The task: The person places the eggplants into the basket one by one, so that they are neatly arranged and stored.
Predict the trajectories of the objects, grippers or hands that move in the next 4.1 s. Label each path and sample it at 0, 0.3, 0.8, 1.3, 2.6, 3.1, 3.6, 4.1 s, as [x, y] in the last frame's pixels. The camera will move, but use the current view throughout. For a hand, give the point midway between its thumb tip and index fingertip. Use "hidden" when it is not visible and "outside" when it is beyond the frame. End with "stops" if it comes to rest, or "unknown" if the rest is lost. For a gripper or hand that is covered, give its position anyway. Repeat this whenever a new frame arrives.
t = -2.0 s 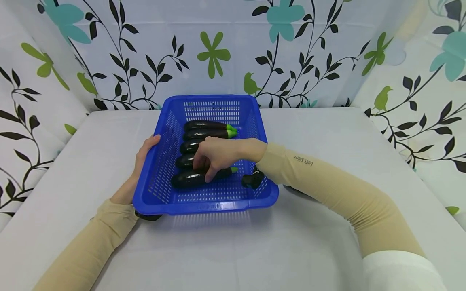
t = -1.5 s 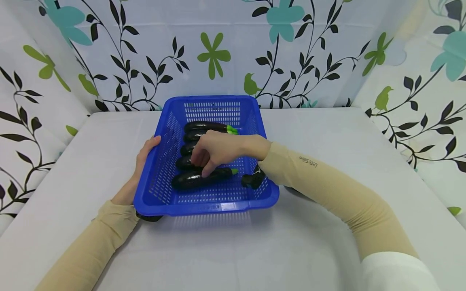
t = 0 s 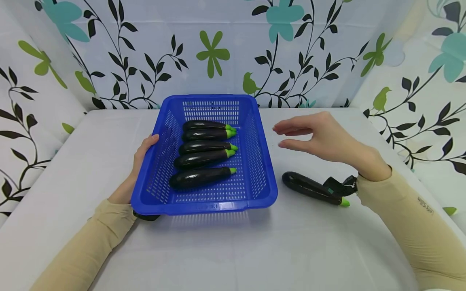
dark purple eggplant with green stem: [312, 188] [312, 188] [312, 188] [312, 188] [314, 187] [314, 188] [311, 177] [305, 157]
right hand: [275, 138] [296, 146] [308, 172] [305, 180] [297, 186] [297, 186] [297, 176] [292, 156]

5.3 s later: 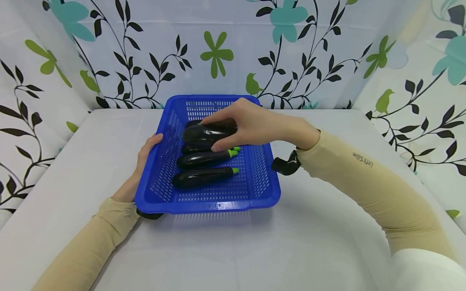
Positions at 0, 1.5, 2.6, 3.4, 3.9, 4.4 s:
dark purple eggplant with green stem: [216, 134] [195, 177] [202, 190] stops
right hand: [204, 139] [178, 182] [187, 193] [190, 194] [187, 188] [199, 164]

